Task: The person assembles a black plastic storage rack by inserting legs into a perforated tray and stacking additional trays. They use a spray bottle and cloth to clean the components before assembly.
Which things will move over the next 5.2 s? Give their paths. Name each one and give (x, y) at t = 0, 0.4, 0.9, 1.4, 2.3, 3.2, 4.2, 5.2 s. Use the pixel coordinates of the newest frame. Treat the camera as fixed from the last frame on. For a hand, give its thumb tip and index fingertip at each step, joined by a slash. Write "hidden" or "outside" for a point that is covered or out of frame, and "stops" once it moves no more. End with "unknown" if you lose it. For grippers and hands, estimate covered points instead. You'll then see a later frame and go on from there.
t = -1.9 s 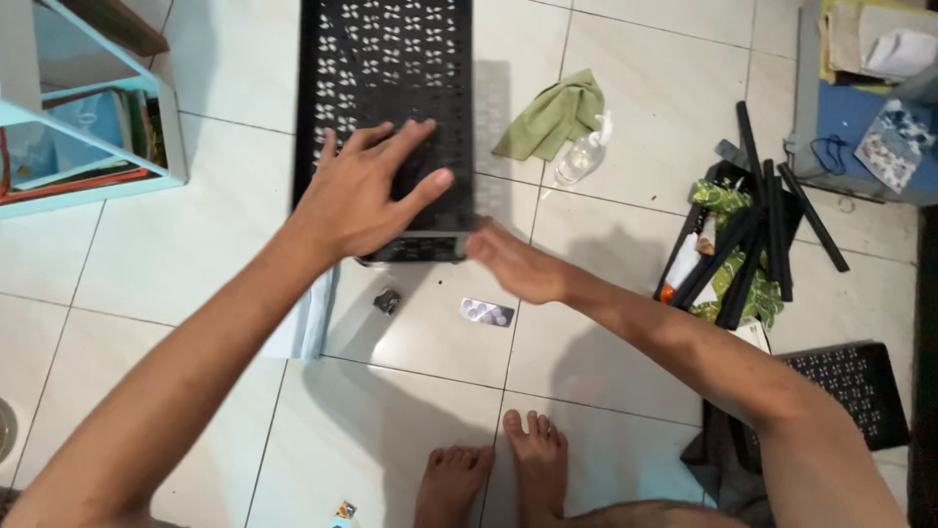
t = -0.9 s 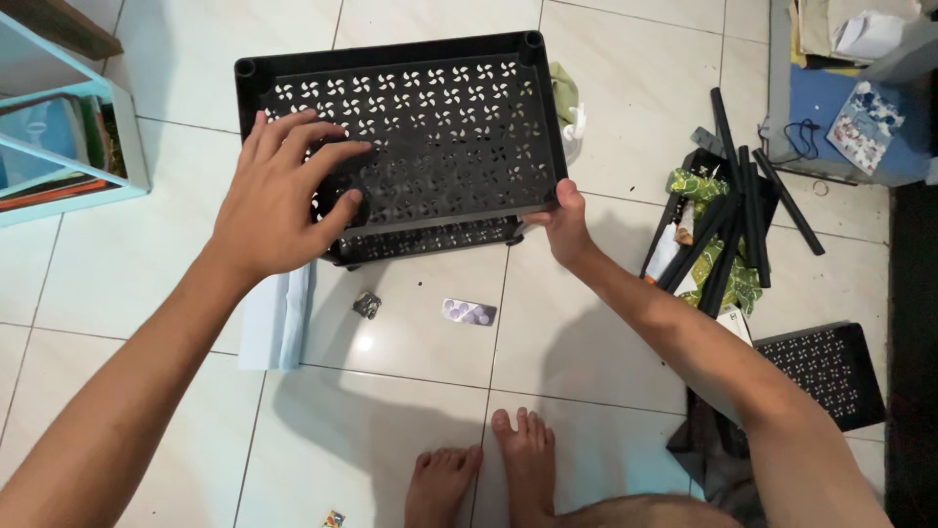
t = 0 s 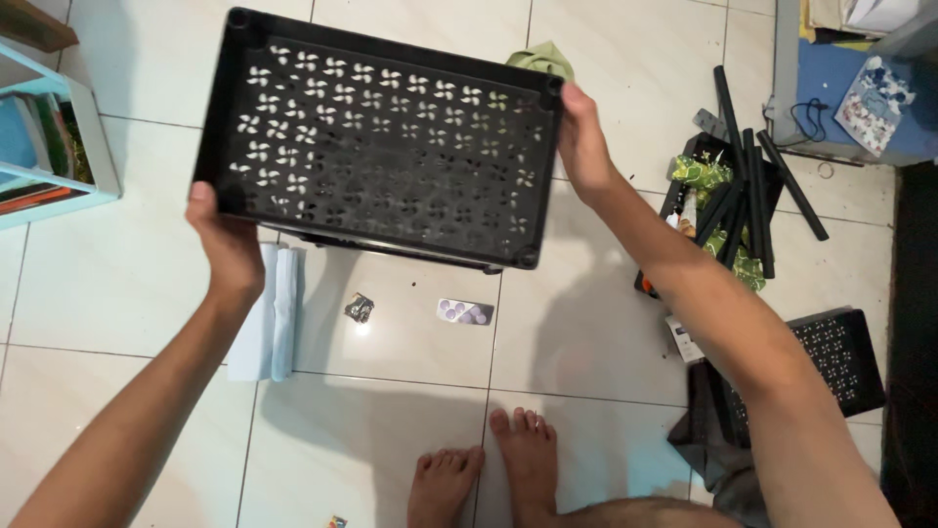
black plastic tiered rack: (381, 139) (391, 137) (383, 135) (369, 131) (374, 126) (374, 126) (390, 123) (388, 112)
black plastic leg tube: hidden hidden hidden hidden (714, 266) (550, 249) (701, 178) (628, 165)
black plastic leg tube: hidden hidden hidden hidden (683, 244) (522, 239) (458, 268) (456, 258)
left hand: (198, 184)/(232, 156) (213, 189)/(254, 192) (215, 191)/(249, 189) (195, 204)/(235, 199) (515, 319)/(520, 303) (533, 307)/(539, 295) (437, 249)/(493, 207) (423, 236)/(485, 197)
right hand: (580, 88)/(532, 87) (573, 55)/(542, 67) (541, 207)/(515, 207) (540, 216)/(526, 204) (695, 220)/(717, 234) (542, 238)/(534, 230) (612, 148)/(629, 215) (560, 129)/(585, 196)

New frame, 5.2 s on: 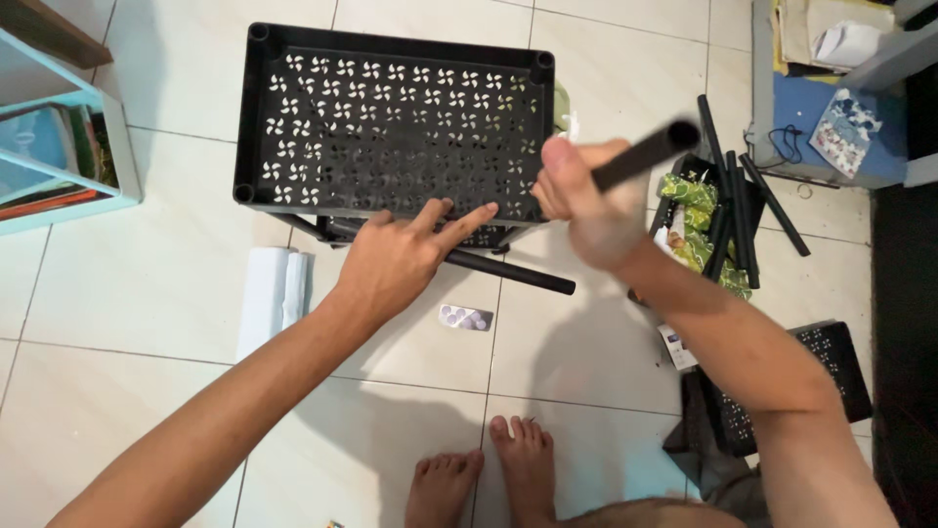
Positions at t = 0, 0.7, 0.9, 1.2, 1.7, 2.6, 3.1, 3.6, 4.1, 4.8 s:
black plastic tiered rack: (396, 129) (392, 139) (390, 140) (396, 138) (400, 136) (398, 136) (406, 134) (412, 161) (382, 208) (415, 160)
black plastic leg tube: (623, 166) (607, 149) (615, 143) (663, 126) (753, 158) (690, 166) (662, 118) (609, 60) (547, 104) (547, 104)
black plastic leg tube: (462, 260) (463, 265) (466, 262) (465, 264) (476, 266) (489, 267) (475, 272) (440, 231) (475, 223) (456, 147)
left hand: (431, 239)/(490, 202) (431, 244)/(491, 206) (431, 248)/(489, 206) (431, 247)/(489, 202) (461, 240)/(486, 193) (472, 235)/(468, 221) (470, 244)/(469, 204) (400, 282)/(408, 257) (429, 346)/(412, 276) (336, 249)/(354, 219)
right hand: (562, 133)/(584, 196) (549, 109)/(580, 180) (558, 125)/(571, 184) (681, 93)/(690, 32) (717, 105)/(669, 138) (574, 165)/(593, 223) (564, 152)/(589, 192) (578, 38)/(581, 66) (422, 284)/(412, 284) (366, 181)/(417, 241)

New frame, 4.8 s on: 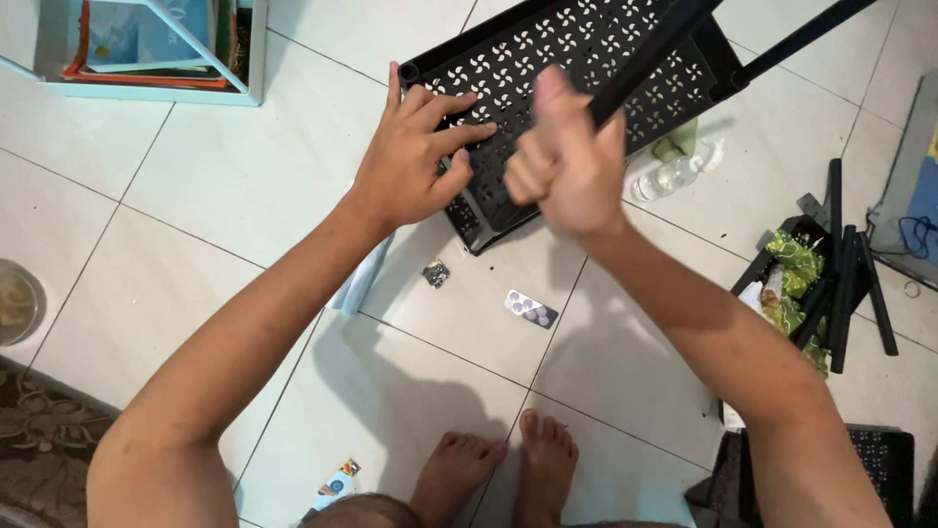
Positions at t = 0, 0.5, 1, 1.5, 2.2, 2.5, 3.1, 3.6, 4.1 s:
black plastic tiered rack: (564, 88) (554, 98) (512, 81) (512, 81) (512, 81) (541, 68) (586, 97) (557, 67) (565, 76)
black plastic leg tube: (630, 76) (554, 176) (867, 60) stops
black plastic leg tube: hidden hidden outside (872, 284) outside (796, 134) (685, 206) (866, 148) (785, 67)
left hand: (459, 157)/(484, 132) (450, 159)/(477, 132) (466, 222)/(456, 203) (618, 291)/(650, 278) (519, 299)/(493, 300) (449, 161)/(438, 106) (520, 191)/(489, 133) (539, 222)/(548, 181) (543, 184)/(534, 91)
right hand: (549, 77)/(567, 160) (473, 176)/(487, 220) (690, 201)/(714, 186) (861, 302)/(871, 307) (888, 209)/(877, 196) (736, 203)/(719, 213) (588, 242)/(646, 202) (757, 175)/(761, 179) (707, 86)/(688, 136)

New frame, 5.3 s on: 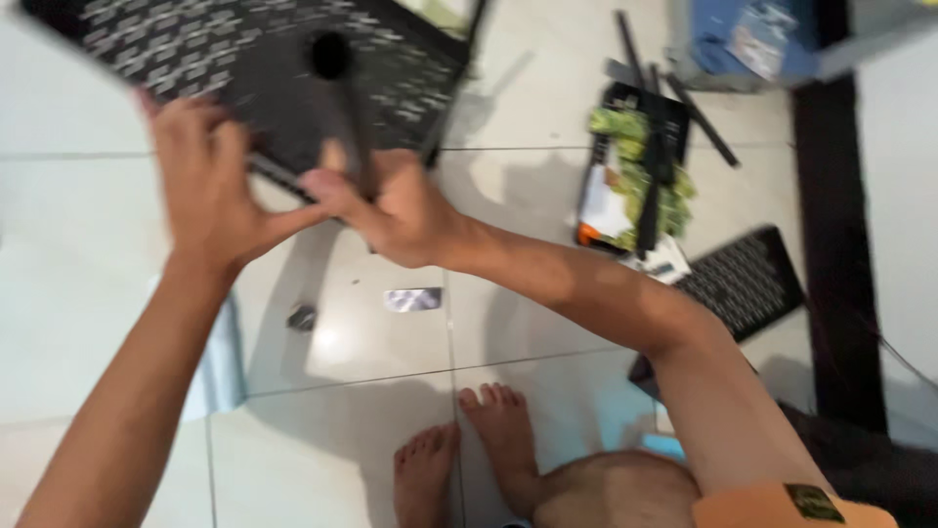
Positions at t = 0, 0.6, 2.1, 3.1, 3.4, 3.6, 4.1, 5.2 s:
black plastic tiered rack: (271, 73) (256, 104) (297, 78) (300, 92) (304, 91) (302, 92) (229, 71) (405, 148)
black plastic leg tube: (344, 117) (351, 60) stops
black plastic leg tube: hidden (670, 125) outside (387, 59) (348, 111) (394, 144) (345, 123) (362, 200)
left hand: (330, 197)/(247, 144) (293, 203)/(261, 195) (279, 257)/(182, 209) (308, 236)/(257, 199) (311, 245)/(259, 209) (305, 245)/(248, 206) (35, 124)/(321, 186) (463, 325)/(473, 304)
right hand: (311, 172)/(343, 196) (672, 135)/(696, 124) (481, 15)/outside (334, 193)/(341, 164) (319, 230)/(328, 200) (321, 239)/(327, 213) (352, 247)/(337, 214) (635, 173)/(667, 167)

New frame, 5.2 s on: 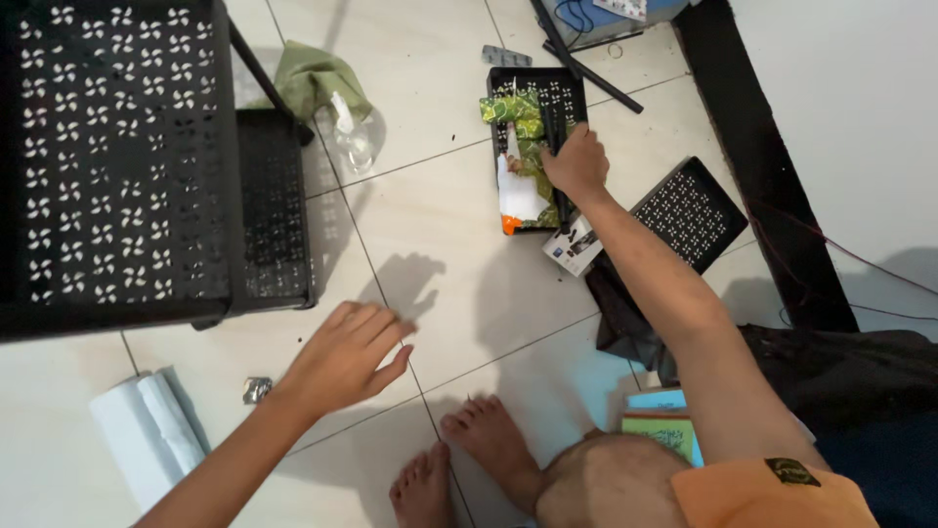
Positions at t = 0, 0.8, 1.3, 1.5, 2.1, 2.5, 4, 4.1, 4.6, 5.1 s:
black plastic tiered rack: (132, 161) (132, 161) (132, 161) (132, 161) (132, 161) (132, 161) (135, 170) (131, 169) (126, 212) (125, 179)
black plastic leg tube: (95, 318) (95, 318) (95, 318) (95, 318) (95, 318) (95, 318) outside outside outside outside
black perforated tray: (682, 223) (682, 223) (682, 228) (667, 228) (725, 148) (600, 80) outside outside outside (350, 317)
left hand: (397, 353)/(399, 331) (386, 320)/(391, 279) (519, 264)/(529, 233) (596, 247)/(603, 223) (645, 191)/(614, 147) (585, 179)/(567, 110) outside outside outside outside
right hand: (542, 152)/(572, 136) (554, 137)/(570, 142) (695, 247)/(726, 259) (664, 278)/(693, 279) (729, 219)/(735, 219) (648, 139)/(665, 122) (470, 88)/(512, 73) (400, 34)/(425, 9) outside (454, 302)/(464, 290)

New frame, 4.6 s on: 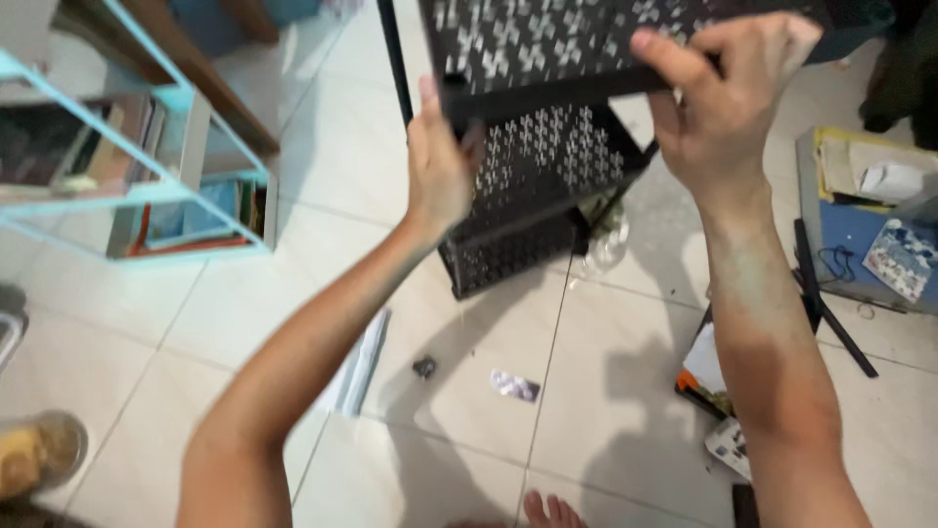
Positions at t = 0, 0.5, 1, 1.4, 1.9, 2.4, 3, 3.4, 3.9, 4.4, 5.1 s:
black plastic tiered rack: (535, 169) (529, 156) (537, 155) (557, 145) stops
black plastic leg tube: (457, 139) (452, 139) (457, 148) (490, 121) stops
black perforated tray: (601, 41) (580, 311) (552, 321) (536, 290) (540, 297) (559, 300) (546, 249) (565, 234) (578, 232) (576, 220) (582, 213)
clear spray bottle with white trigger: (605, 246) (605, 246) (605, 246) (605, 246) (625, 227) (673, 257) (619, 266) (629, 222) (678, 235) (670, 255) (642, 257)
left hand: (421, 83)/(473, 137) (402, 61)/(419, 93) (400, 80)/(407, 108) (437, 170)/(422, 155) (468, 302)/(451, 284) (472, 274)/(486, 257) (498, 238)/(508, 219) (537, 234)/(567, 194) (545, 210)/(532, 197) (541, 213)/(534, 195) (535, 214)/(533, 190)
right hand: (654, 61)/(640, 43) (664, 350)/(683, 343) (569, 366)/(551, 356) (570, 298)/(586, 288) (614, 224)/(636, 197) (652, 239)/(644, 229) (583, 240)/(588, 235) (604, 224)/(618, 190) (650, 212)/(664, 193) (645, 219)/(653, 214) (617, 225)/(627, 222)

